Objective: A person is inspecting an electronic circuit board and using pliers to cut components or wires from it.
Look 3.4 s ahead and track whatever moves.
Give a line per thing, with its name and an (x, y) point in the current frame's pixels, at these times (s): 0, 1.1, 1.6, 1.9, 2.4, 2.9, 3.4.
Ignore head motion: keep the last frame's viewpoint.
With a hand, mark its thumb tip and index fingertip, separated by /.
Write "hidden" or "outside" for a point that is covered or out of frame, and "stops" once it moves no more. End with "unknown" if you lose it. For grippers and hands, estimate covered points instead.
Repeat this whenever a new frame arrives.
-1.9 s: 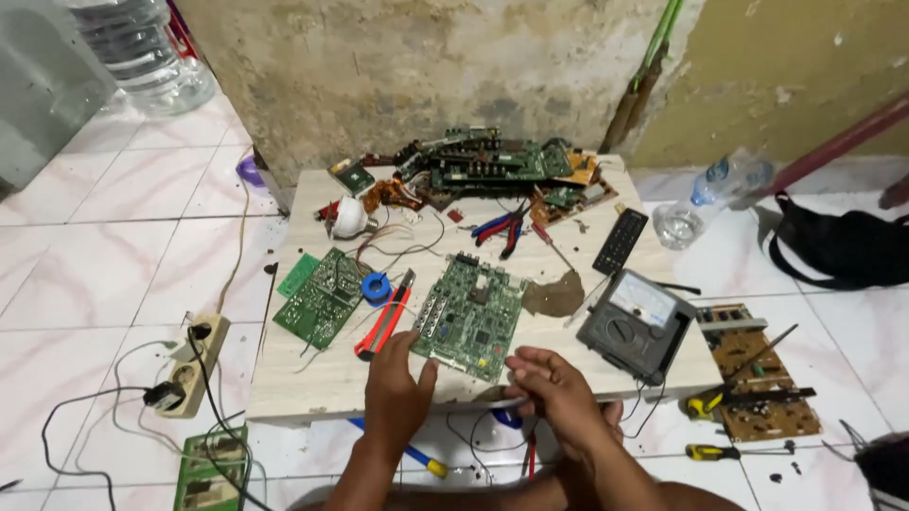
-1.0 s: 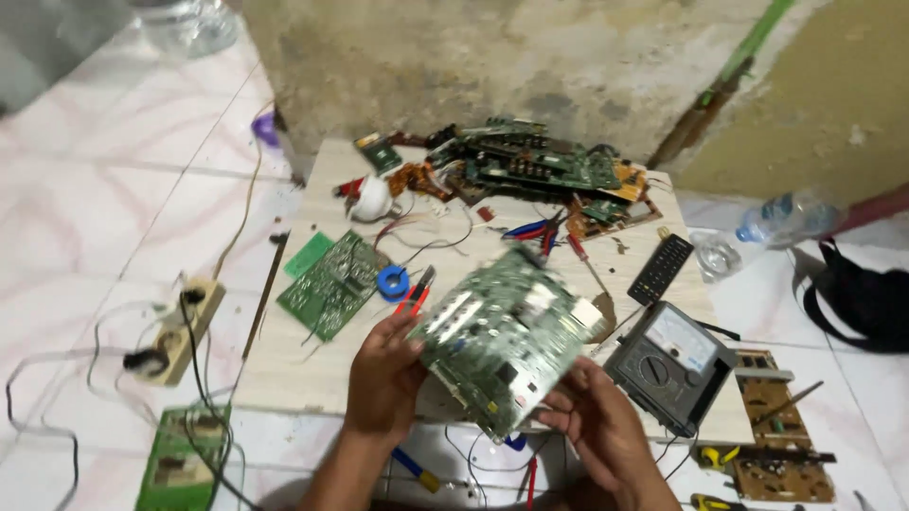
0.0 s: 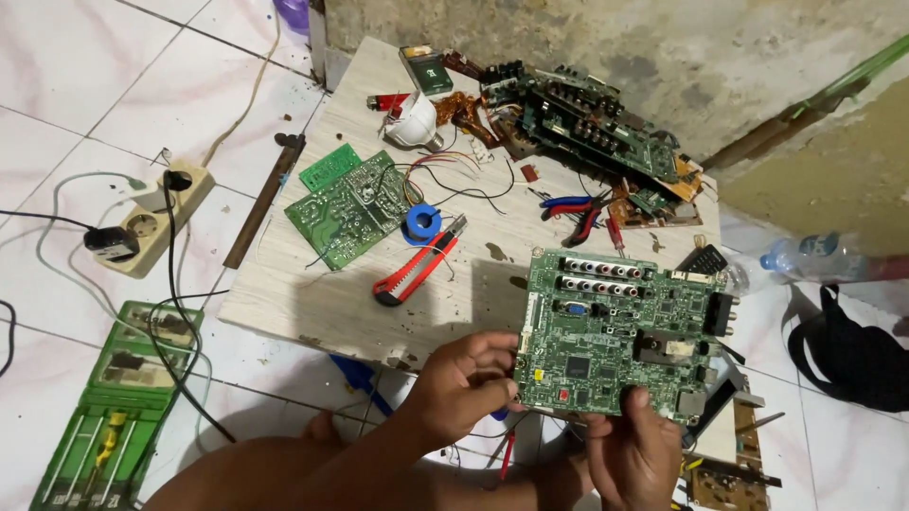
green circuit board with AV sockets: (619, 338) (568, 326) (565, 323) (560, 327) (558, 330) (547, 340) (534, 344)
left hand: (508, 393)/(523, 346) (492, 365)/(494, 329) (476, 357)/(486, 326) (474, 332)/(480, 331) (473, 331)/(476, 330) (475, 332)/(473, 335) (465, 345)/(476, 330)
right hand: (643, 401)/(631, 428) (641, 378)/(629, 341) (613, 384)/(635, 352) (613, 391)/(635, 357) (611, 391)/(632, 357) (605, 392)/(623, 356) (592, 395)/(603, 364)

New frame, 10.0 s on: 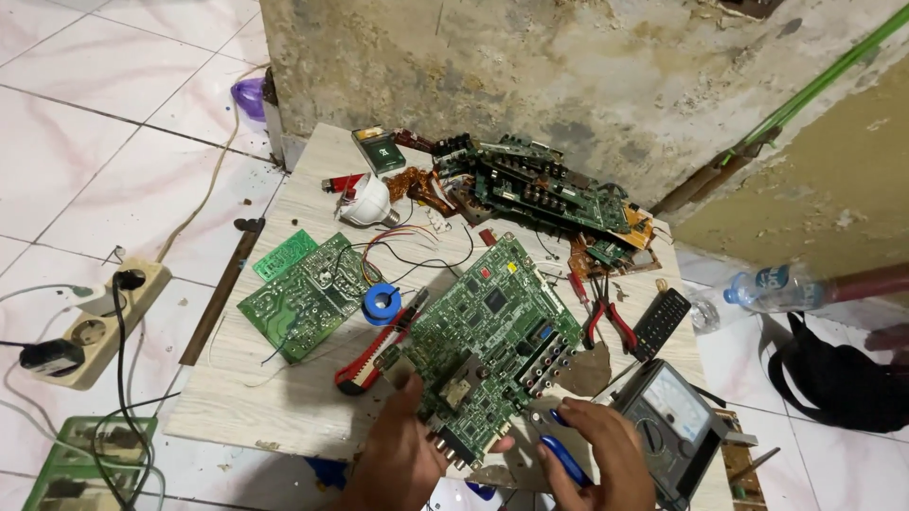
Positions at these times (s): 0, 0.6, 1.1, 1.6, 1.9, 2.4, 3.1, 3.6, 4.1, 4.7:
green circuit board with AV sockets: (483, 345) (479, 352) (470, 356) (485, 368) (495, 373) (494, 375) (473, 369) (471, 363) (481, 368) (486, 375)
left hand: (421, 382)/(456, 343) (425, 400)/(451, 354) (439, 431)/(461, 381) (458, 469)/(464, 444) (470, 468)/(500, 440) (468, 467)/(497, 428) (444, 432)/(461, 378) (434, 428)/(466, 381) (457, 444)/(485, 409) (453, 439)/(485, 405)
right hand: (543, 456)/(561, 420) (545, 460)/(559, 423) (543, 457)/(564, 426) (545, 463)/(562, 423) (543, 460)/(558, 420) (537, 464)/(548, 429) (551, 461)/(542, 442) (549, 471)/(553, 435) (544, 465)/(558, 428) (550, 467)/(538, 445)

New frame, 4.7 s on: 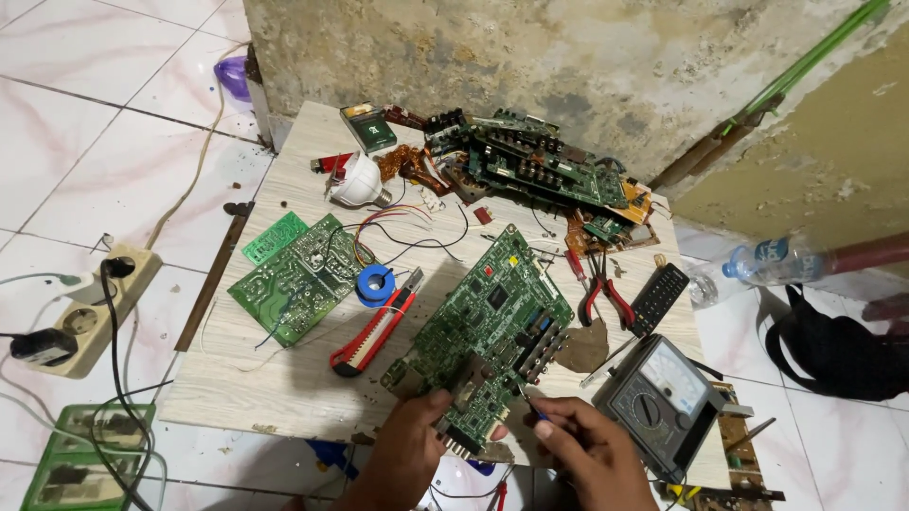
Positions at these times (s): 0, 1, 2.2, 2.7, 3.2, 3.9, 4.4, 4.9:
green circuit board with AV sockets: (483, 338) (474, 337) (470, 335) (463, 334) (457, 334) (461, 334) (464, 332) (449, 323)
left hand: (445, 401)/(480, 368) (435, 382)/(458, 353) (425, 373)/(461, 350) (415, 361)/(456, 345) (407, 363)/(445, 340) (410, 368)/(448, 352) (421, 378)/(455, 353) (429, 410)/(413, 373)
right hand: (542, 432)/(530, 409) (531, 438)/(541, 402) (530, 432)/(525, 408) (522, 432)/(537, 396) (528, 432)/(542, 395) (525, 439)/(541, 397) (524, 439)/(539, 406) (543, 425)/(554, 392)

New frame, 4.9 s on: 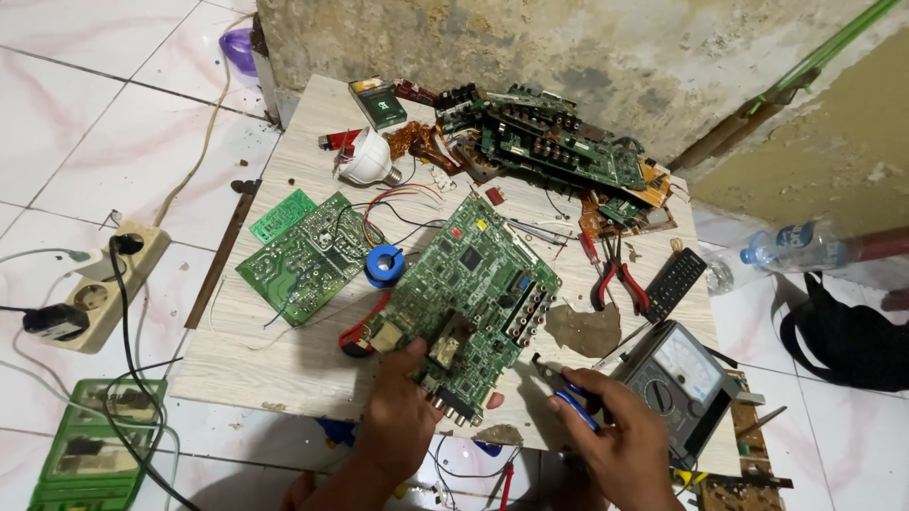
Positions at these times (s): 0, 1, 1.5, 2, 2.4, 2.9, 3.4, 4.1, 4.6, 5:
green circuit board with AV sockets: (463, 305) (470, 304) (468, 306) (484, 314) (480, 318) (483, 318) (480, 320) (473, 325) (491, 320) (447, 295)
blue-handled cutting pliers: (570, 392) (570, 378) (561, 394) (557, 401) (555, 400) (552, 399) (550, 404) (545, 404) (550, 397) (569, 386)
left hand: (442, 392)/(426, 355) (443, 398)/(418, 348) (422, 357)/(455, 316) (448, 388)/(457, 342) (436, 368)/(470, 336) (439, 365)/(474, 325) (441, 362)/(478, 330) (440, 359)/(478, 331) (469, 396)/(497, 374) (435, 390)/(423, 344)
right hand: (556, 410)/(568, 377) (567, 392)/(561, 341) (555, 408)/(561, 372) (545, 414)/(553, 374) (544, 414)/(552, 377) (536, 418)/(549, 375) (537, 418)/(546, 379) (534, 413)/(542, 381) (536, 410)/(541, 380) (554, 398)/(556, 378)

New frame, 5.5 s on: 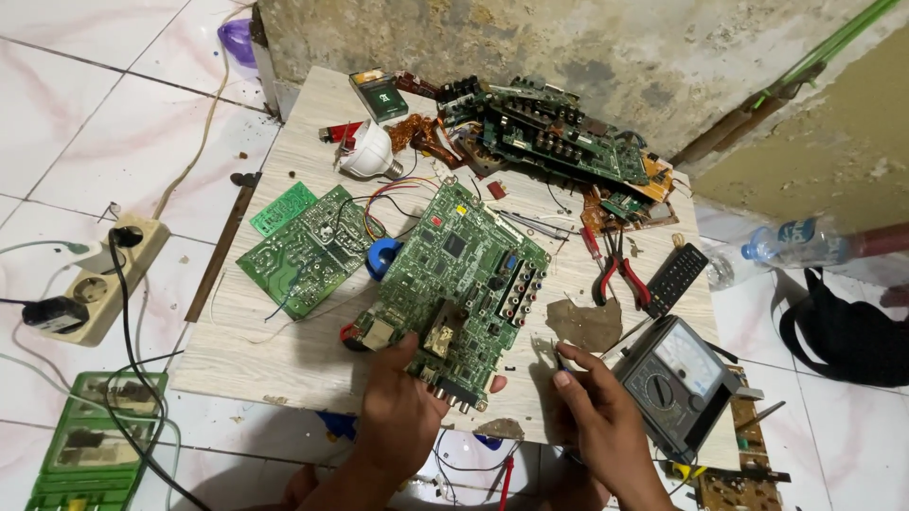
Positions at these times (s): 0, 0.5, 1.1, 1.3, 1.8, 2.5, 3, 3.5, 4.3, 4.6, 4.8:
green circuit board with AV sockets: (453, 288) (454, 289) (453, 294) (459, 293) (476, 300) (480, 300) (477, 298) (488, 301) (486, 304) stops
blue-handled cutting pliers: (567, 372) (575, 371) (561, 379) (548, 402) (577, 374) (554, 396) (550, 393) (547, 388) stops
left hand: (429, 362)/(435, 321) (416, 351)/(444, 311) (433, 380)/(427, 335) (420, 367)/(433, 329) (456, 388)/(426, 345) (455, 397)/(439, 351) (441, 364)/(477, 338) (454, 381)/(485, 343) (448, 369)/(483, 341) (452, 374)/(486, 347) (466, 410)/(478, 389)
right hand: (563, 382)/(558, 352) (577, 377)/(570, 351) (544, 390)/(564, 371) (534, 414)/(543, 386) (560, 388)/(575, 363) (538, 407)/(553, 370) (537, 405)/(553, 374) (542, 405)/(535, 382) (532, 405)/(554, 367) (533, 402)/(553, 374) (534, 395)/(551, 372)

